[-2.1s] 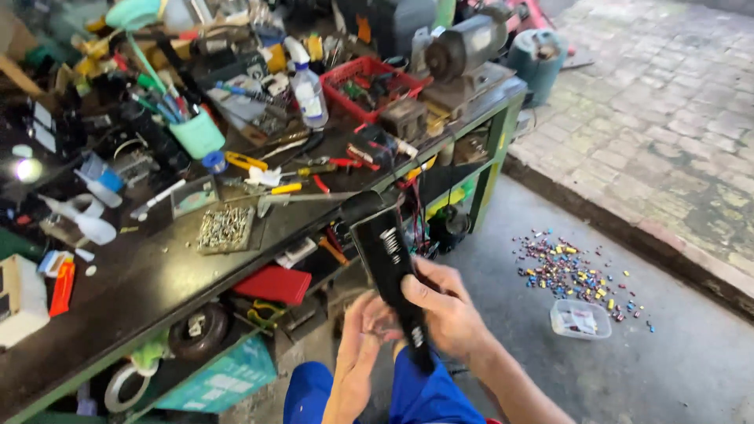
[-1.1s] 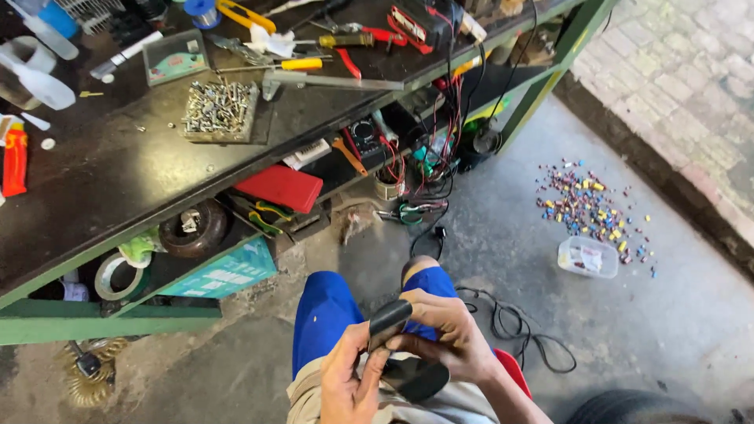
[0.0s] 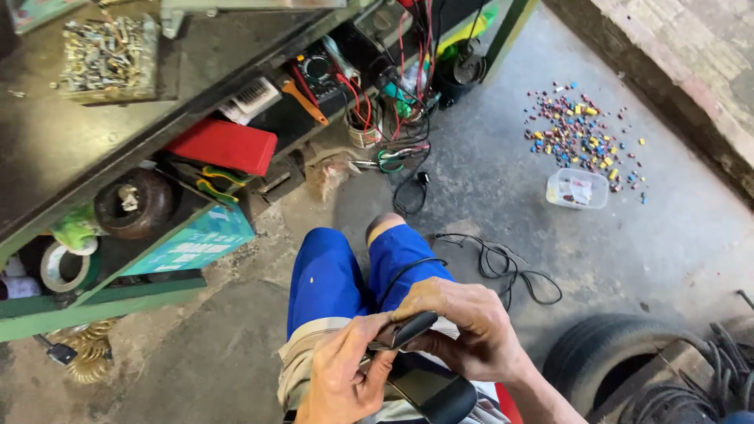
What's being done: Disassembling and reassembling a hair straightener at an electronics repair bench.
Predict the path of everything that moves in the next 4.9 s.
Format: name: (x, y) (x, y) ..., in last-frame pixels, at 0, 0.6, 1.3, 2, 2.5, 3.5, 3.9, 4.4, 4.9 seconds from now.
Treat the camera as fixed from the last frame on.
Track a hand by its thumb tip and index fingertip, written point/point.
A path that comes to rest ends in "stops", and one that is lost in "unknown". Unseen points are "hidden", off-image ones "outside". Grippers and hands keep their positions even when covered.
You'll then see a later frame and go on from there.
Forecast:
black corded hair straightener: (406, 359) (401, 354) (314, 285) (139, 320) (140, 322) (157, 338) (157, 345) (162, 345) (165, 342)
left hand: (388, 345)/(393, 316) (391, 335)/(388, 313) (332, 276)/(328, 236) (189, 282)/(148, 261) (182, 288)/(145, 268) (193, 311)/(178, 271) (196, 317)/(178, 265) (199, 315)/(177, 283) (202, 312)/(173, 302)
right hand: (401, 343)/(396, 319) (406, 326)/(393, 315) (449, 260)/(453, 218) (218, 240)/(191, 229) (219, 235)/(189, 235) (262, 248)/(231, 228) (248, 247)/(234, 223) (245, 262)/(231, 230) (252, 246)/(237, 232)

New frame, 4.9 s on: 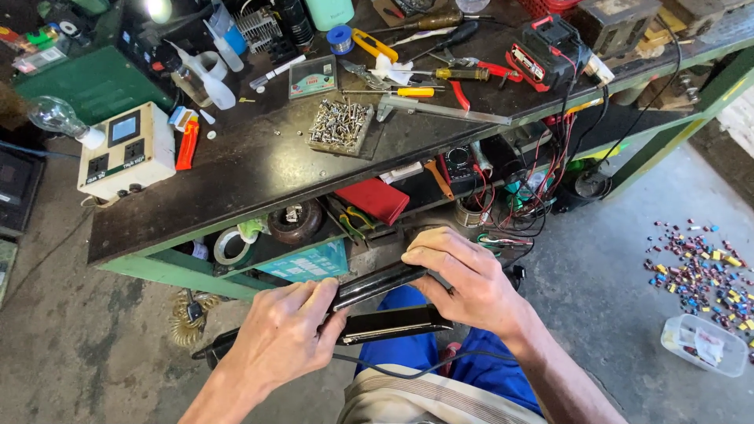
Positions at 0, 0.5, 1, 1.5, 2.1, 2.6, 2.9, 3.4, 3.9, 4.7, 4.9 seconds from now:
black corded hair straightener: (324, 318) (348, 290) (398, 233) (380, 256) (364, 271) (359, 272) (356, 272) (364, 276) (361, 287) (352, 301) (352, 303)
left hand: (340, 309)/(328, 293) (369, 342)/(341, 301) (397, 280)/(385, 250) (399, 290)/(392, 276) (395, 313)/(388, 295) (388, 309)/(384, 297) (384, 308)/(381, 295) (383, 316)/(367, 299) (369, 276)/(371, 248) (370, 287)/(363, 265) (369, 292)/(365, 266)
right hand: (409, 271)/(407, 257) (452, 242)/(438, 241) (506, 230)/(495, 223) (489, 243)/(488, 242) (473, 265)/(483, 244) (459, 261)/(470, 245) (451, 260)/(464, 242) (458, 262)/(466, 245) (454, 263)/(457, 244) (444, 269)/(441, 243) (444, 272)/(439, 249)

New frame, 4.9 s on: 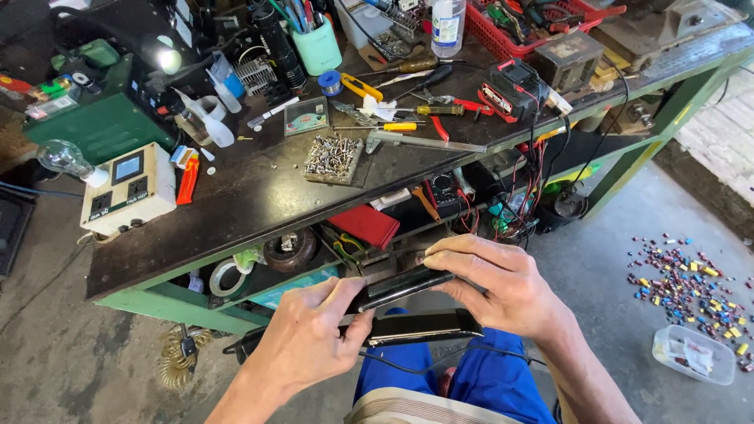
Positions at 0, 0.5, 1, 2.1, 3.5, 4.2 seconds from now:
left hand: (367, 309)/(362, 283) (365, 312)/(363, 286) (365, 313)/(359, 293) (364, 317)/(357, 306) (369, 323)/(362, 306) (369, 325)/(365, 303)
right hand: (435, 283)/(429, 261) (431, 286)/(424, 262) (431, 287)/(428, 263) (424, 289)/(423, 266) (438, 296)/(428, 273) (442, 293)/(434, 280)

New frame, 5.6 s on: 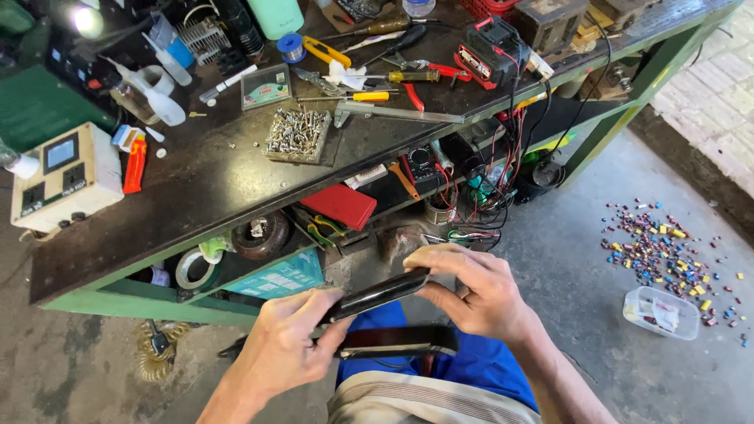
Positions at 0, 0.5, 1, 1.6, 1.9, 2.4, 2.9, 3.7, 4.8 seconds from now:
black corded hair straightener: (332, 330) (346, 336) (371, 330) (410, 329) (427, 324) (550, 292) outside outside outside
left hand: (348, 318)/(343, 298) (348, 327)/(353, 309) (360, 316)/(377, 305) (416, 345)/(408, 302) (424, 343)/(432, 300) (556, 272)/(563, 247) (561, 295)/(524, 191) (569, 238)/(571, 172) (523, 217)/(512, 171)
right hand: (416, 290)/(414, 265) (395, 321)/(383, 288) (388, 362)/(379, 294) (443, 358)/(431, 299) (465, 364)/(460, 305) (599, 349)/(582, 254) outside (750, 231)/(701, 179) outside

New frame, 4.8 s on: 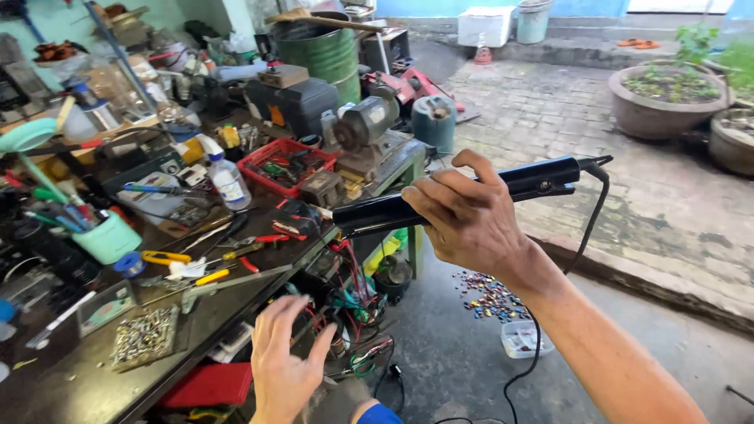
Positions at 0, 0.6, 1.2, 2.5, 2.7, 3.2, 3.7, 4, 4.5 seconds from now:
black corded hair straightener: (457, 198) (349, 264) (253, 383) outside outside outside outside outside outside
left hand: (330, 326)/(306, 300) (343, 343)/(319, 308) outside outside outside outside outside outside outside
right hand: (425, 197)/(409, 192) (324, 287)/(329, 246) (268, 366)/(243, 389) outside outside outside outside outside outside

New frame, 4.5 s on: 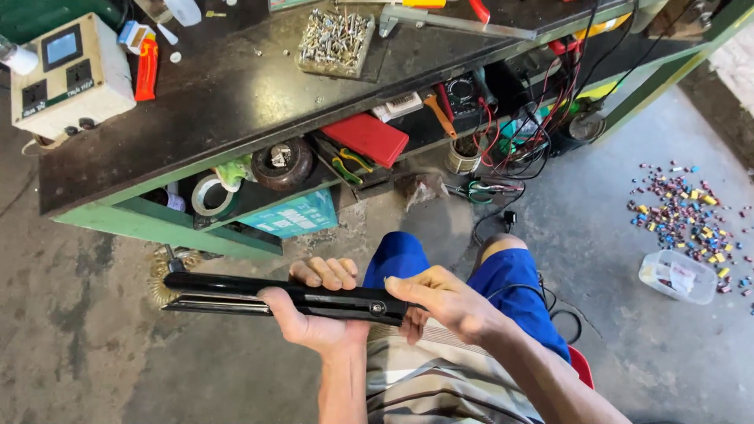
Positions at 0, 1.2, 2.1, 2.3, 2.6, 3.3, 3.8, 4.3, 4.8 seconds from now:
left hand: (268, 294)/(317, 288) (233, 325)/(302, 290) (239, 308)/(302, 291) (249, 308)/(308, 280) (249, 302)/(308, 284) (248, 304)/(306, 291) (244, 310)/(310, 282) (235, 326)/(304, 301) (252, 312)/(313, 292)
right hand: (386, 283)/(395, 326) (386, 313)/(382, 285) (383, 313)/(382, 282) (384, 314)/(385, 280) (383, 317)/(385, 283) (382, 318)/(384, 286) (386, 312)/(382, 292) (391, 318)/(379, 303) (387, 324)/(386, 296)

